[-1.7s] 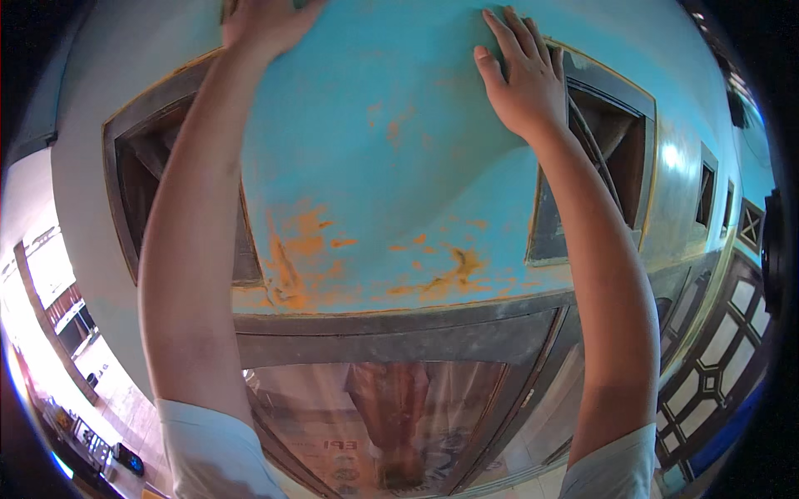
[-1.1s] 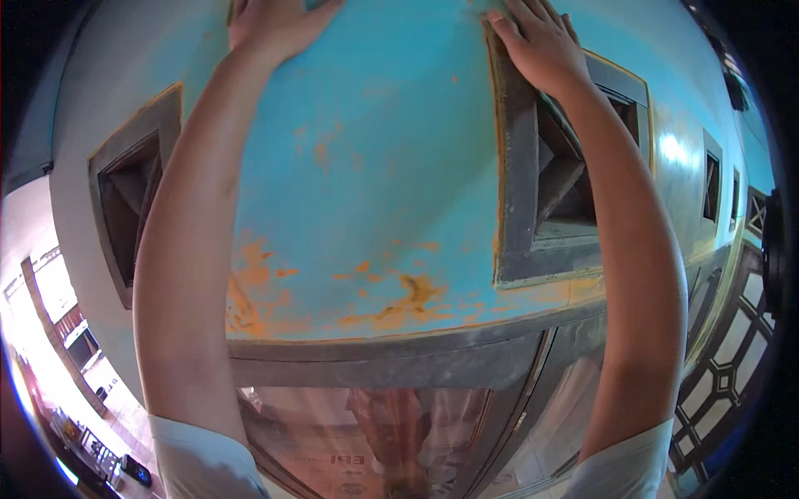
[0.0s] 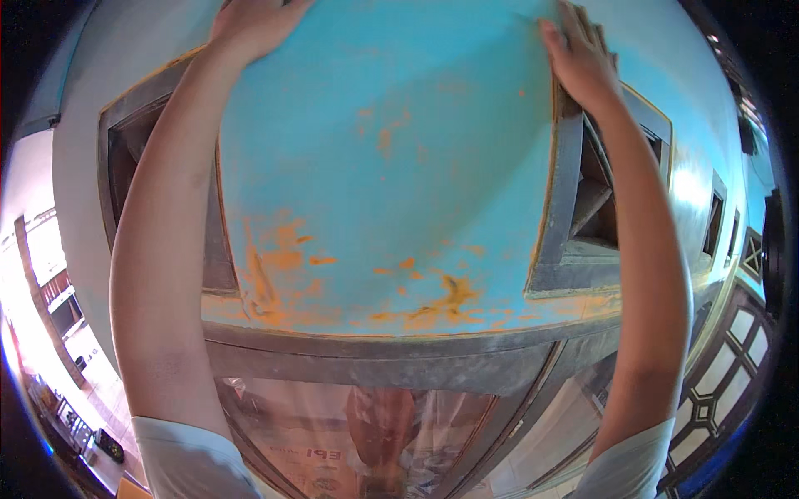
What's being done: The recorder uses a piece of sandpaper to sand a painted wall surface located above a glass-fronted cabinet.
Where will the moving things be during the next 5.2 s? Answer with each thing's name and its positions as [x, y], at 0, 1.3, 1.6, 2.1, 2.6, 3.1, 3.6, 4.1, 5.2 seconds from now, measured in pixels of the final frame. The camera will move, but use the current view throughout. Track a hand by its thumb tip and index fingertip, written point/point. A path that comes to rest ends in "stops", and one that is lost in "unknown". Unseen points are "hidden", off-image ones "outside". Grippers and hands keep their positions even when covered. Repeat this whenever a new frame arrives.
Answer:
olive-yellow piece of sandpaper: hidden hidden hidden hidden [394, 77] [294, 26] [348, 142] [316, 70] hidden
right hand: [547, 28]/outside [526, 8]/outside [529, 16]/outside [525, 17]/outside [532, 27]/outside [461, 21]/outside [478, 25]/outside [475, 62]/[492, 20] [464, 90]/[462, 45]

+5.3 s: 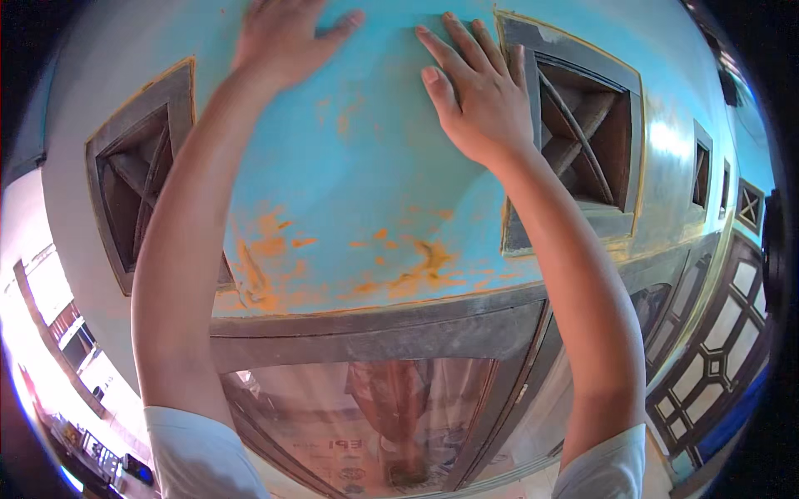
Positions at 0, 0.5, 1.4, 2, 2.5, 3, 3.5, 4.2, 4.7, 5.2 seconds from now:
olive-yellow piece of sandpaper: hidden outside outside outside [248, 15] [411, 138] [397, 22] [378, 62] [364, 93] [380, 168]
left hand: [357, 23]/outside [353, 1]/outside [475, 18]/outside [498, 31]/outside [298, 41]/outside [382, 190]/[409, 172] [292, 90]/[304, 29] outside outside [294, 31]/outside
right hand: [428, 66]/[425, 24] [441, 78]/[451, 35] [441, 189]/[443, 135] unknown

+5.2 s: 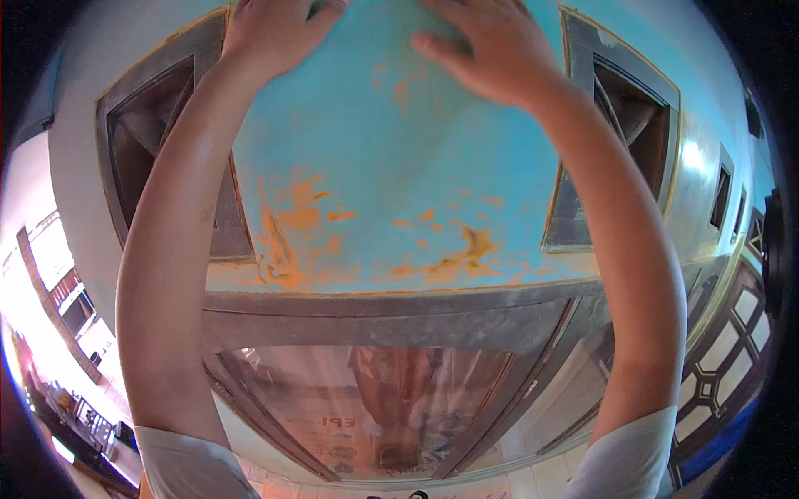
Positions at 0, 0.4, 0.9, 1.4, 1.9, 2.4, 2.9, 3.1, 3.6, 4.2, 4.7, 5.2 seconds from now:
olive-yellow piece of sandpaper: [423, 144] [427, 199] outside [589, 7] [580, 16] [647, 48] [632, 32] [614, 16] outside hidden hidden hidden
left hand: outside [344, 147]/[358, 84] [371, 7]/outside [458, 15]/outside [502, 11]/outside [505, 11]/outside [442, 11]/outside outside outside outside outside [210, 3]/outside
right hand: [421, 46]/outside [439, 267]/[395, 234] [433, 8]/outside outside [570, 22]/outside [609, 47]/[611, 27] [587, 15]/[604, 1] unknown

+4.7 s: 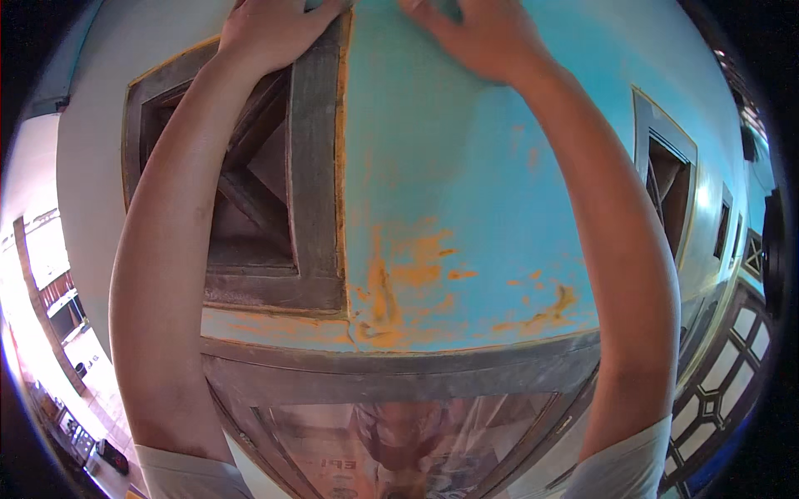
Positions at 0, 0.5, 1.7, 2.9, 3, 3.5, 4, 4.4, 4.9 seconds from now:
olive-yellow piece of sandpaper: hidden hidden hidden [517, 36] [586, 37] [599, 55] [611, 72] [553, 256] [511, 324]
left hand: outside outside outside [436, 11]/outside [459, 13]/outside [493, 16]/outside [520, 53]/outside [458, 285]/[473, 227] [402, 352]/[390, 301]
right hand: outside outside [296, 10]/outside [481, 71]/[486, 12] [529, 34]/outside [578, 53]/[583, 18] [575, 76]/[584, 36] [523, 305]/[526, 256] [490, 367]/[488, 326]

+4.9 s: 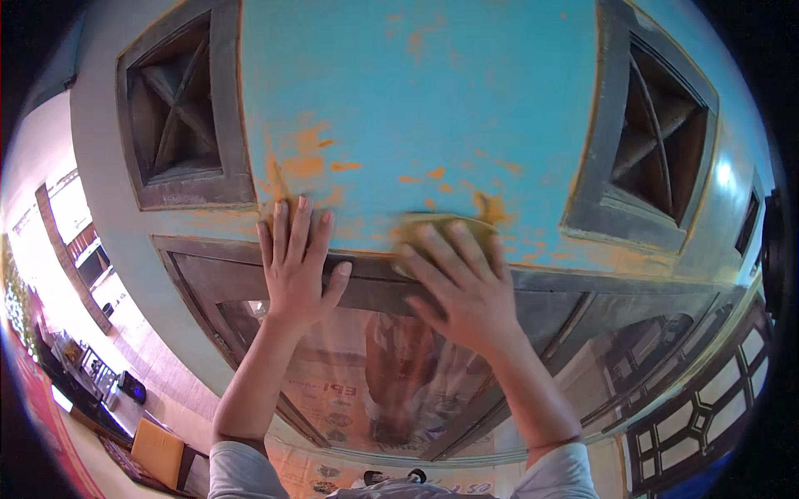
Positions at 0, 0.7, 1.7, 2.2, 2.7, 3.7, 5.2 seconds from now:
olive-yellow piece of sandpaper: [444, 245] [471, 220] [438, 276] [545, 262] [557, 250] [597, 287] [583, 268]
left hand: [338, 262]/[321, 208] [314, 267]/[274, 223] [284, 293]/[250, 244] [311, 287]/[302, 235] [372, 300]/[368, 251] [449, 313]/[446, 276] [370, 296]/[362, 249]
right hand: [419, 290]/[412, 241] [389, 274]/[413, 225] [381, 307]/[408, 265] [469, 289]/[512, 250] [480, 284]/[507, 243] [550, 305]/[582, 270] [513, 292]/[547, 254]

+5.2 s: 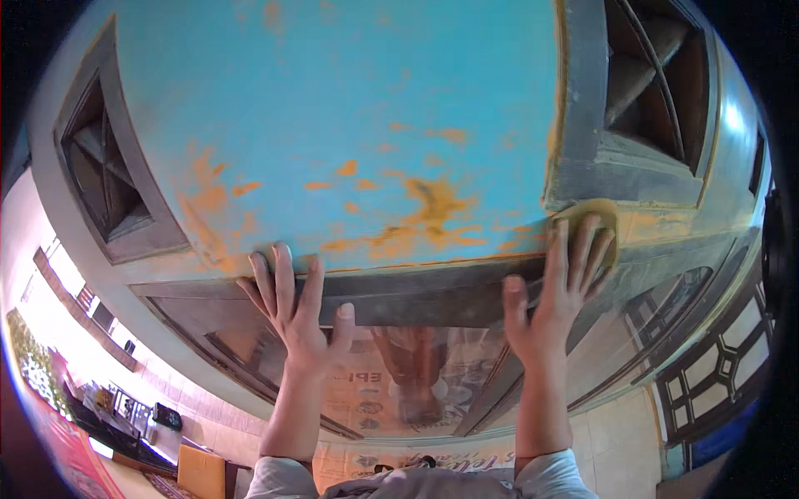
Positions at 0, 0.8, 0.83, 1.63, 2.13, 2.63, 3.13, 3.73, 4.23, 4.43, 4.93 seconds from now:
olive-yellow piece of sandpaper: [583, 237] [390, 246] [392, 246] [341, 252] [344, 127] [275, 182] [260, 204] [243, 245] [214, 168] [234, 250] [246, 180]
left hand: [339, 304]/[317, 257] [281, 299]/[257, 259] [281, 300]/[257, 259] [288, 306]/[271, 269] [258, 300]/[234, 264] [265, 301]/[244, 265] [257, 303]/[236, 268] [254, 301]/[224, 267] stops
right hand: [499, 277]/[535, 226] [379, 269]/[377, 207] [376, 279]/[373, 217] [333, 296]/[314, 244] [321, 236]/[308, 167] [269, 266]/[252, 208] [260, 269]/[236, 212] [255, 302]/[227, 249] [229, 253]/[210, 195] [253, 297]/[226, 249] [266, 245]/[231, 190]

